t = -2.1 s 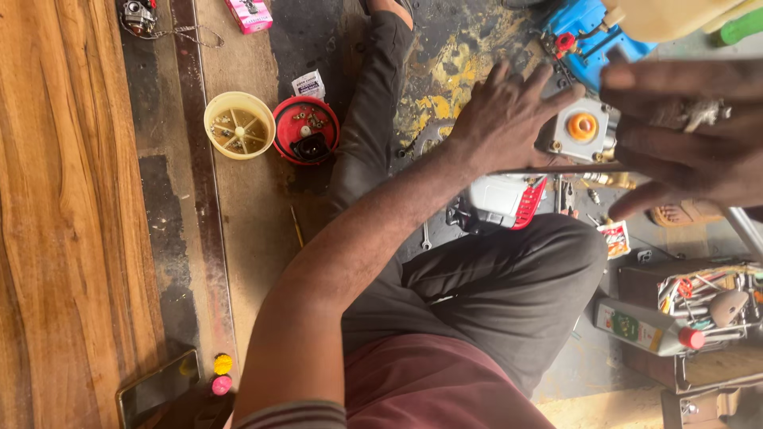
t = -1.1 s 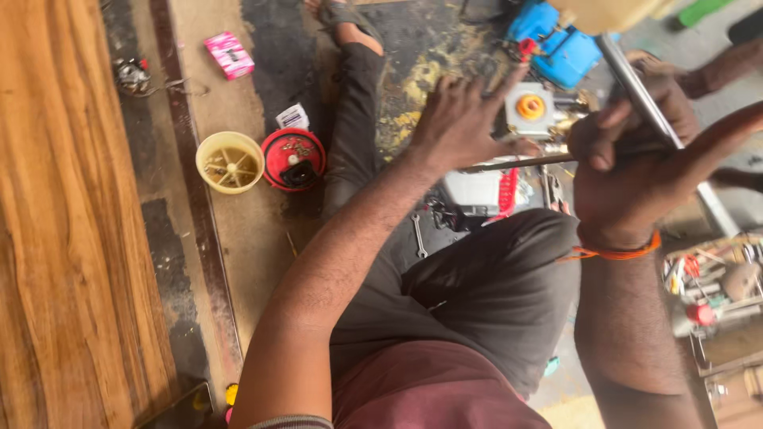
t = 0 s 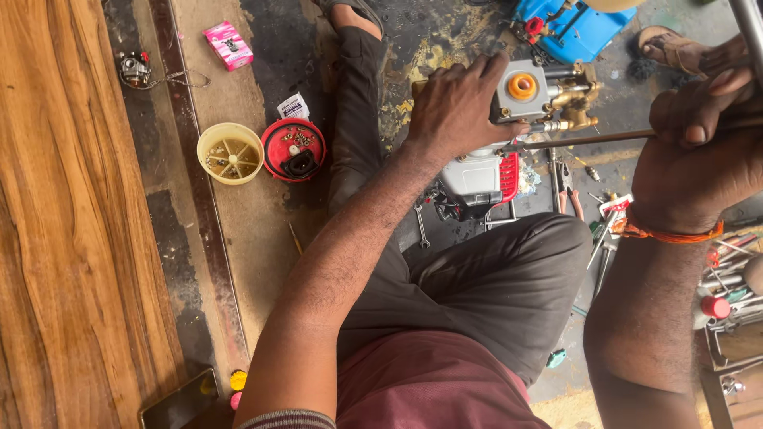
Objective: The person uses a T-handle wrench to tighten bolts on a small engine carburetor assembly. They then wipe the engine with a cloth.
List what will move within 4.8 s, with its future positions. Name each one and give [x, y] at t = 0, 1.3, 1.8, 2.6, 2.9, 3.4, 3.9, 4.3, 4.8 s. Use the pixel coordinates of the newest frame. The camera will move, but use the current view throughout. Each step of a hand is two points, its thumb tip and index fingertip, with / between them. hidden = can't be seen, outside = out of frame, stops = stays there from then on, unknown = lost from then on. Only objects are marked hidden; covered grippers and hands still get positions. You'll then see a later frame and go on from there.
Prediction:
T-handle socket wrench: [644, 133] [647, 126] [657, 129] [630, 122] [633, 115] [637, 103] [648, 115] [639, 123] [634, 116]
left hand: [523, 130]/[496, 53] [533, 139]/[507, 59] [532, 137]/[509, 65] [538, 135]/[511, 62] [533, 136]/[509, 61] [526, 133]/[501, 59] [531, 137]/[507, 56] stops
right hand: outside/[705, 125] [725, 69]/[703, 97] [753, 95]/[742, 83] [639, 124]/[614, 90] [761, 39]/[710, 28] outside/[753, 25] outside/[739, 91] outside/[706, 71] outside/[730, 57]

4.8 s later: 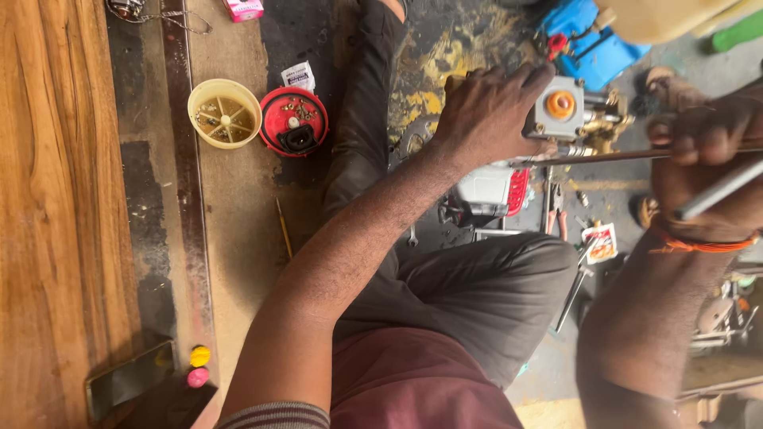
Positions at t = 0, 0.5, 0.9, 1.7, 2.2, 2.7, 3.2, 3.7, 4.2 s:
T-handle socket wrench: [650, 154] [662, 156] [657, 155] [656, 150] [663, 153] [667, 155] [657, 154] [645, 167] [656, 195]
small engine and pump assembly: [516, 145] [516, 145] [518, 146] [516, 144] [518, 148] [516, 147] [517, 148] [518, 151] [519, 163]
left hand: [547, 156]/[540, 70] [555, 156]/[544, 68] [550, 156]/[542, 66] [551, 163]/[545, 71] [553, 158]/[548, 74] [555, 161]/[546, 72] [552, 157]/[547, 68] [549, 171]/[561, 82] [547, 190]/[574, 98]
right hand: outside/[755, 115] outside [742, 142]/[698, 128] outside outside/[748, 65] [696, 101]/[715, 45] [702, 127]/[749, 69] [686, 160]/[733, 111] [668, 152]/[712, 112]

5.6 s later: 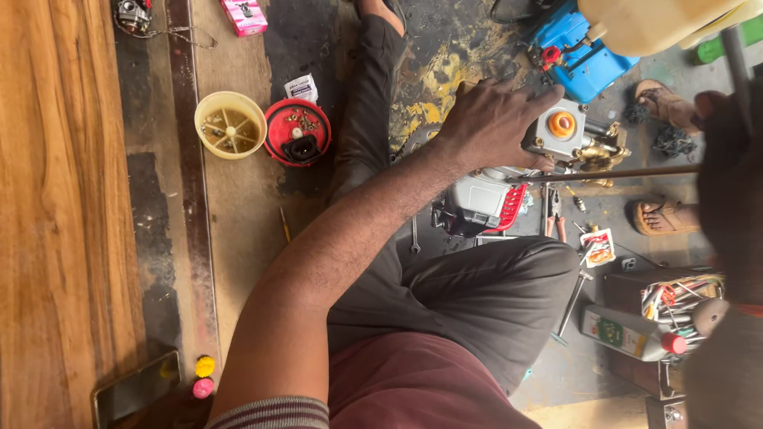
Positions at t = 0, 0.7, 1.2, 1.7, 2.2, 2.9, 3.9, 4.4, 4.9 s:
T-handle socket wrench: [656, 172] [696, 241] [654, 210] [631, 185] [628, 206] [647, 180] [646, 182] [620, 167] [631, 191]
left hand: [549, 178]/[557, 84] [530, 172]/[542, 84] [515, 175]/[526, 83] [511, 181]/[525, 87] [527, 188]/[548, 108] [546, 185]/[552, 95] [532, 185]/[557, 100] [543, 171]/[543, 83] [541, 190]/[562, 99]
right hand: [693, 134]/[704, 128] outside outside/[731, 239] [734, 182]/[701, 206] [684, 177]/[689, 189] [665, 151]/[692, 130] [701, 115]/[735, 71] [694, 136]/[719, 92] [647, 206]/[619, 163]

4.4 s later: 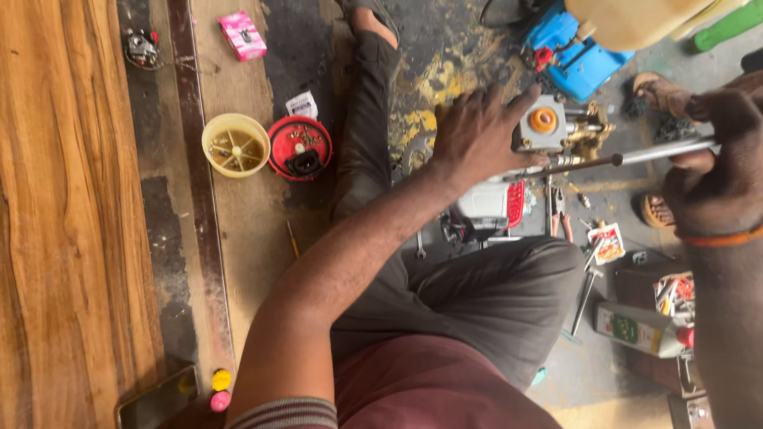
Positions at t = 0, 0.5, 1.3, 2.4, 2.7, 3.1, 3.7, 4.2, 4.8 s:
T-handle socket wrench: [614, 161] [628, 184] [647, 181] [663, 191] [654, 184] [652, 183] [617, 197] [642, 198] [648, 193]
small engine and pump assembly: [505, 163] [507, 169] [505, 168] [514, 176] stops
left hand: [540, 169]/[533, 84] [539, 188]/[553, 98] [537, 190]/[561, 103] [548, 188]/[550, 100] [543, 191]/[551, 104] [545, 189]/[555, 101] [544, 196]/[563, 110] [546, 197]/[562, 106] [550, 194]/[562, 109]
right hand: [683, 126]/[705, 81] [645, 197]/[614, 158] [652, 139]/[673, 87] [695, 119]/[668, 116] [694, 109]/[686, 103] [720, 111]/[703, 105] [718, 146]/[701, 141] [728, 129]/[710, 133] [751, 145]/[732, 155]

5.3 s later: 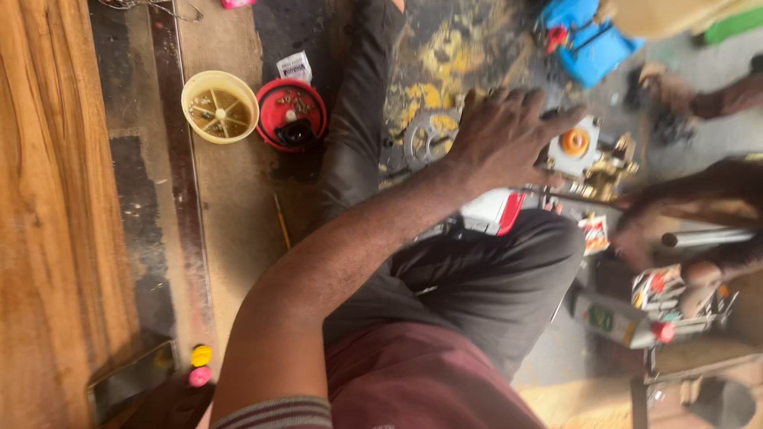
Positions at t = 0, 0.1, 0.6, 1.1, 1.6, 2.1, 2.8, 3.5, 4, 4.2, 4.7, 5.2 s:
T-handle socket wrench: [632, 210] [630, 203] [653, 198] [655, 199] [682, 223] [659, 191] [638, 182] [634, 174] [651, 182] [651, 176] [652, 189] [648, 184]
left hand: [554, 195]/[583, 104] [555, 194]/[584, 103] [548, 187]/[580, 96] [555, 192]/[580, 101] [552, 184]/[576, 91] [558, 179]/[580, 90] [551, 178]/[560, 89] [549, 172]/[562, 84] [549, 171]/[563, 84] [554, 178]/[568, 89] [554, 178]/[566, 88] [553, 171]/[566, 82]
right hand: [735, 169]/[713, 183] [742, 165]/[720, 181] [757, 144]/[738, 169] outside/[746, 196] outside outside/[757, 215] [749, 188]/[724, 208] [734, 131]/[713, 135] [724, 141]/[708, 143] [738, 121]/[722, 121] [726, 136]/[710, 132] [720, 169]/[706, 157]

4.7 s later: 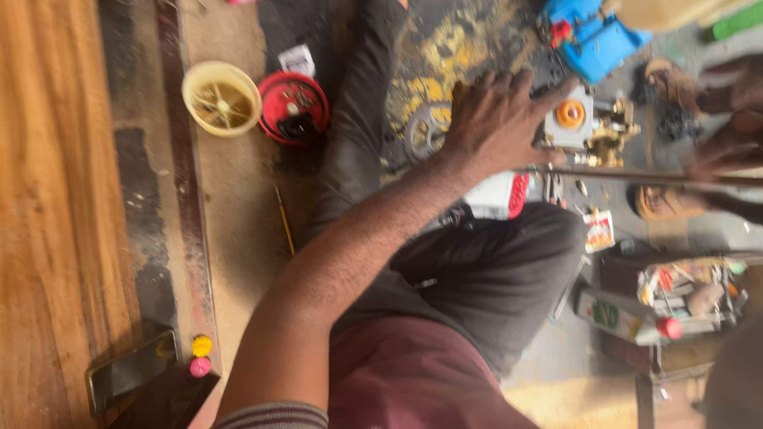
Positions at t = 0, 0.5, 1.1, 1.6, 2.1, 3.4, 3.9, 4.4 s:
T-handle socket wrench: [656, 176] [652, 170] [652, 173] [661, 151] [658, 191] [620, 166] [622, 153] [632, 149]
left hand: [556, 168]/[568, 76] [556, 161]/[568, 70] [556, 162]/[568, 70] [554, 157]/[563, 64] [549, 162]/[559, 70] [549, 162]/[568, 71] [554, 157]/[568, 62] [553, 150]/[566, 60]
right hand: [732, 120]/[715, 116] [726, 152]/[711, 141] [722, 160]/[711, 138] [743, 126]/[717, 124] outside [638, 141]/[620, 114] outside/[705, 75] [729, 126]/[701, 102]

